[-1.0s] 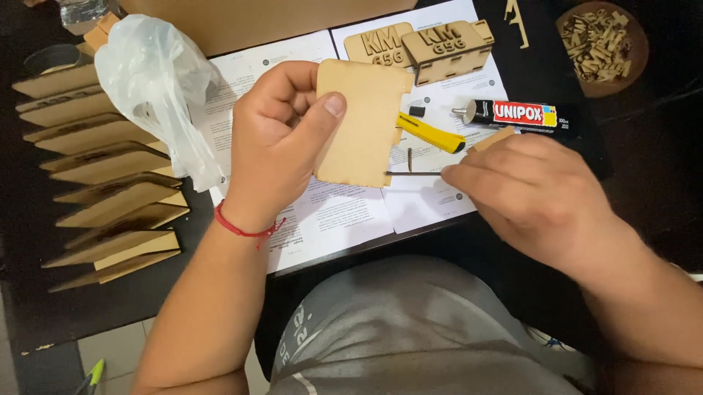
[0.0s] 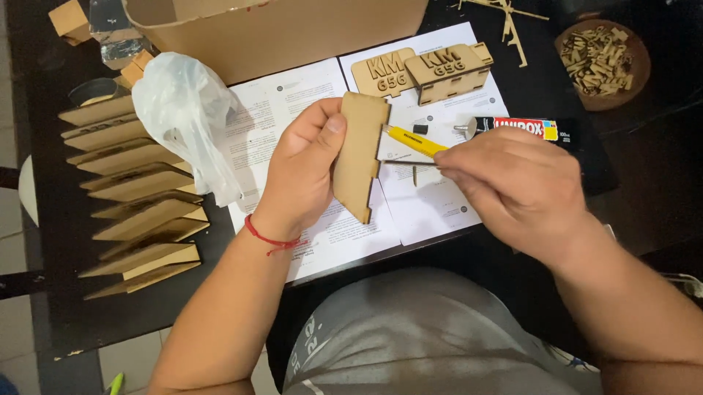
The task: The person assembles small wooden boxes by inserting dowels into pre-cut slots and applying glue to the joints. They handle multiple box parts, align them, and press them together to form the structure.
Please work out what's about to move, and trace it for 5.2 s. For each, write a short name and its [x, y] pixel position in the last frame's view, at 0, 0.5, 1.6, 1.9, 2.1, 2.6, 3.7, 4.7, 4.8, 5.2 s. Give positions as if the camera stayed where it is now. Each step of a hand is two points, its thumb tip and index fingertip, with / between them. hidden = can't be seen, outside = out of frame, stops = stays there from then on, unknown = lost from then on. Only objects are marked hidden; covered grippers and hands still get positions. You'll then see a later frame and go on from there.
engraved wooden panel with tabs: [359, 154] [340, 173] [390, 157] [390, 159] [392, 160] [395, 162] [396, 163] [395, 171] stops
thin wooden stick: [421, 163] [422, 152] [479, 187] [475, 186] [477, 187] [479, 192] [483, 202] [459, 209] [458, 214] [455, 206]
left hand: [340, 117]/[359, 111] [355, 138]/[366, 144] [378, 192]/[373, 213] [377, 196]/[374, 216] [379, 198]/[375, 219] [380, 199]/[377, 216] [381, 197]/[378, 215] [370, 202]/[366, 216] stops
right hand: [451, 166]/[442, 162] [439, 168]/[439, 157] [527, 173]/[506, 174] [526, 174]/[506, 175] [524, 179]/[504, 179] [523, 183]/[504, 184] [528, 195]/[508, 190] [471, 213]/[461, 210] [469, 217]/[460, 215] [465, 210]/[456, 205]

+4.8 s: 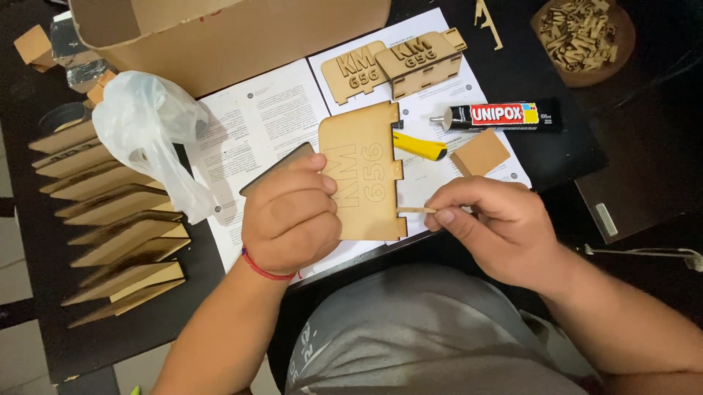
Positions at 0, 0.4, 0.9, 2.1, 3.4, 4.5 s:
engraved wooden panel with tabs: [360, 173] [363, 175] [362, 176] [363, 172] [370, 170] [378, 178]
thin wooden stick: [431, 211] [426, 204] [424, 212] [445, 180] [456, 159] [467, 146]
left hand: [335, 208]/[335, 221] [336, 211]/[338, 224] [335, 210]/[337, 223] [340, 209]/[341, 223] [354, 208]/[349, 223] [350, 210]/[350, 224]
right hand: [441, 213]/[432, 211] [435, 207]/[427, 202] [429, 212]/[422, 207] [452, 180]/[447, 174] [501, 144]/[477, 145] [500, 141]/[483, 138]

